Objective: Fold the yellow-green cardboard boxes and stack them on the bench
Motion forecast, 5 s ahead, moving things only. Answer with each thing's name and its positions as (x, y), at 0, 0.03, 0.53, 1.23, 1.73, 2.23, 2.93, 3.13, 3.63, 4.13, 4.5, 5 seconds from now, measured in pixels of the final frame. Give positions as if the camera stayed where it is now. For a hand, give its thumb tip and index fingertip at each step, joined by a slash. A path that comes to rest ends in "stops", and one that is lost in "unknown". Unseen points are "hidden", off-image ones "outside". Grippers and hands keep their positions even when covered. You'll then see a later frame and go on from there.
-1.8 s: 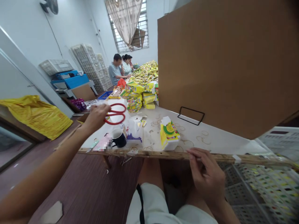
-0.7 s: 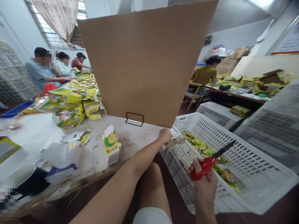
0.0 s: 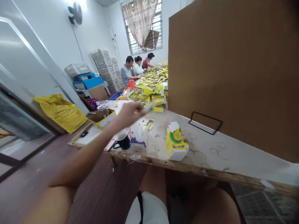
red-handled scissors: hidden hidden hidden (194, 172) (186, 169) (187, 167) (192, 164) (215, 162) (227, 147) (216, 138) (163, 170) (155, 143)
small pale utility knife: (147, 109) (133, 107) (114, 125) (97, 139) stops
left hand: (145, 115)/(143, 116) (133, 112)/(131, 114) unknown

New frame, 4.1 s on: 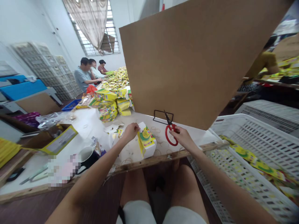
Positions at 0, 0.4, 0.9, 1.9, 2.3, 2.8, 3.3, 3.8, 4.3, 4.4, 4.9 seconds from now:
red-handled scissors: (170, 129) (137, 174) (126, 150) (129, 150) stops
yellow-green cardboard box: (146, 135) (146, 135) (146, 135) (146, 135) (146, 135) (148, 139) (158, 165) (156, 189) (155, 195) (155, 197) (158, 195)
left hand: (140, 128)/(139, 128) (138, 128)/(138, 127) (141, 128)/(141, 126) (138, 127)/(137, 124) (145, 139)/(147, 137) (147, 143)/(151, 140) (151, 163)/(152, 152) (151, 184)/(166, 181) (148, 180)/(164, 191) (146, 181)/(162, 193) (155, 181)/(159, 187)
right hand: (169, 131)/(168, 130) (139, 182)/(134, 177) (120, 155)/(120, 154) (147, 142)/(142, 138) (162, 141)/(159, 140) (158, 141)/(155, 139) (167, 167)/(165, 166) (164, 195)/(170, 202) (167, 191)/(161, 181) (167, 191)/(163, 184) (161, 184)/(159, 190)

